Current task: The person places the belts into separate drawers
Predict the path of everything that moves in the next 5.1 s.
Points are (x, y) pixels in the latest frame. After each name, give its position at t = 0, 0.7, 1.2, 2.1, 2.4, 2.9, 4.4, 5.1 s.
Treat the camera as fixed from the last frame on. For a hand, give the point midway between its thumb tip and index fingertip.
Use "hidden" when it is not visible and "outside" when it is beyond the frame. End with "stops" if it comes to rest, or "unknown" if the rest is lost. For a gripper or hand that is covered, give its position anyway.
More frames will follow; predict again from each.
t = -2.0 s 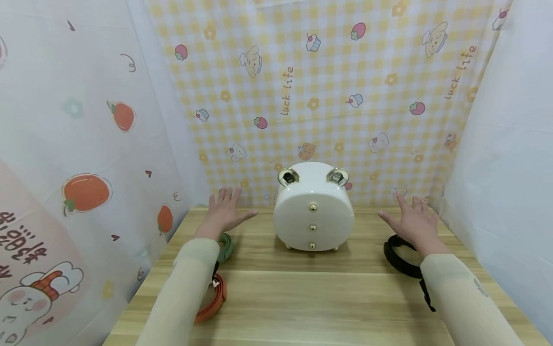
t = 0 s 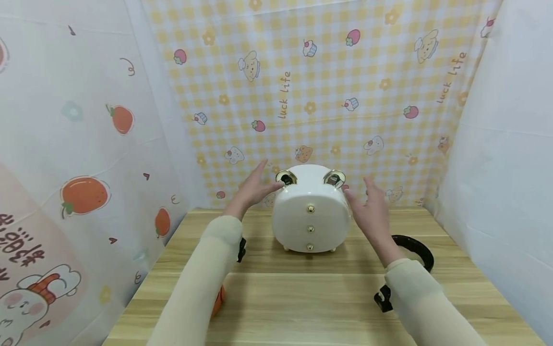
left hand: (271, 170) (282, 169) (286, 172) (290, 175) stops
right hand: (355, 183) (326, 199) (317, 208) (312, 209) (310, 210) (309, 208) (307, 211) (308, 216)

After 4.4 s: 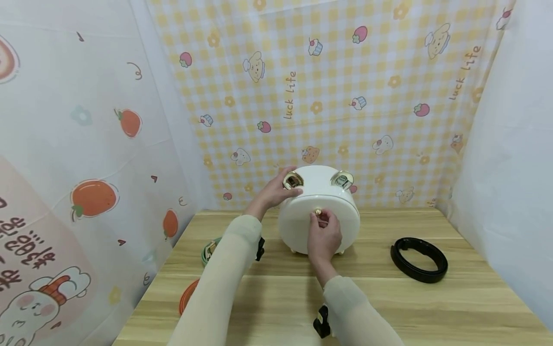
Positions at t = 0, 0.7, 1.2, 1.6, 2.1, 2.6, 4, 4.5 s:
white top drawer with gold knob: (318, 210) (319, 213) (319, 214) (320, 217) (320, 219) (320, 221) (324, 222) (324, 223)
right hand: (314, 213) (315, 218) (315, 222) (315, 226) (316, 230) (316, 232) (320, 236) (321, 236)

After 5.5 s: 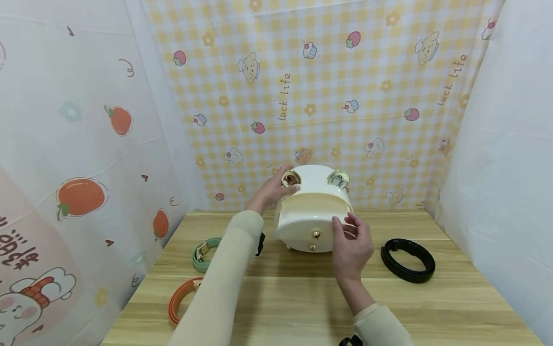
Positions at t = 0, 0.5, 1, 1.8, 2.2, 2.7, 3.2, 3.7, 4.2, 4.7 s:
right hand: (340, 217) (362, 206) (389, 205) (419, 224) (433, 240) (434, 254) (426, 260) (419, 264) stops

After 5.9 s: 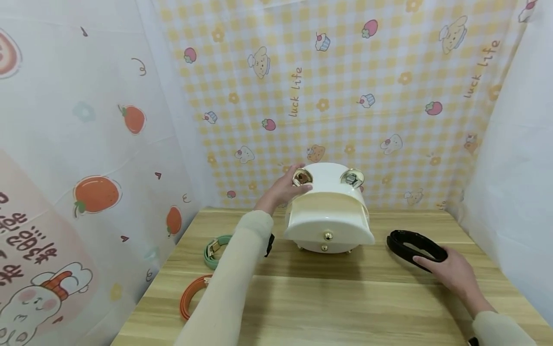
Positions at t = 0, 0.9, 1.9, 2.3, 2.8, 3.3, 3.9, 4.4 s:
coiled black belt: (416, 250) (420, 217) (387, 202) (364, 203) (348, 208) (342, 208) (337, 207) (335, 205)
right hand: (426, 256) (434, 219) (398, 201) (375, 202) (358, 205) (352, 204) (347, 203) (345, 201)

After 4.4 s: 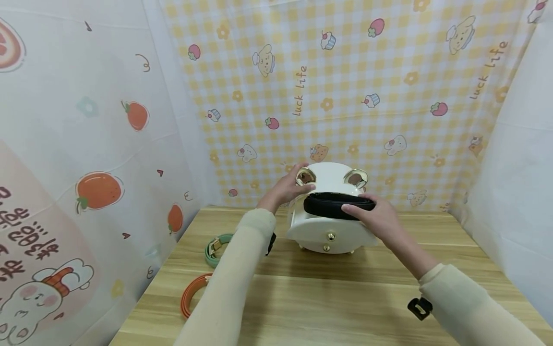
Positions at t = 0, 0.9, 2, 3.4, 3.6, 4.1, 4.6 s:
right hand: (350, 201) (345, 201) (351, 198) (345, 202) (345, 204) (342, 218) (331, 239)

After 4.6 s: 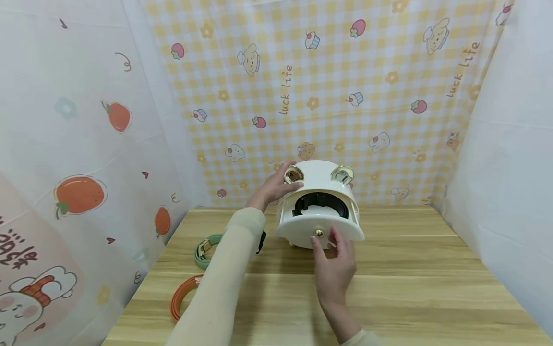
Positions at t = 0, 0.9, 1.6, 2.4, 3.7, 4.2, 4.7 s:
white top drawer with gold knob: (320, 222) (319, 223) (319, 218) (319, 212) (318, 204) stops
right hand: (319, 234) (314, 233) (315, 227) (315, 220) (315, 209) stops

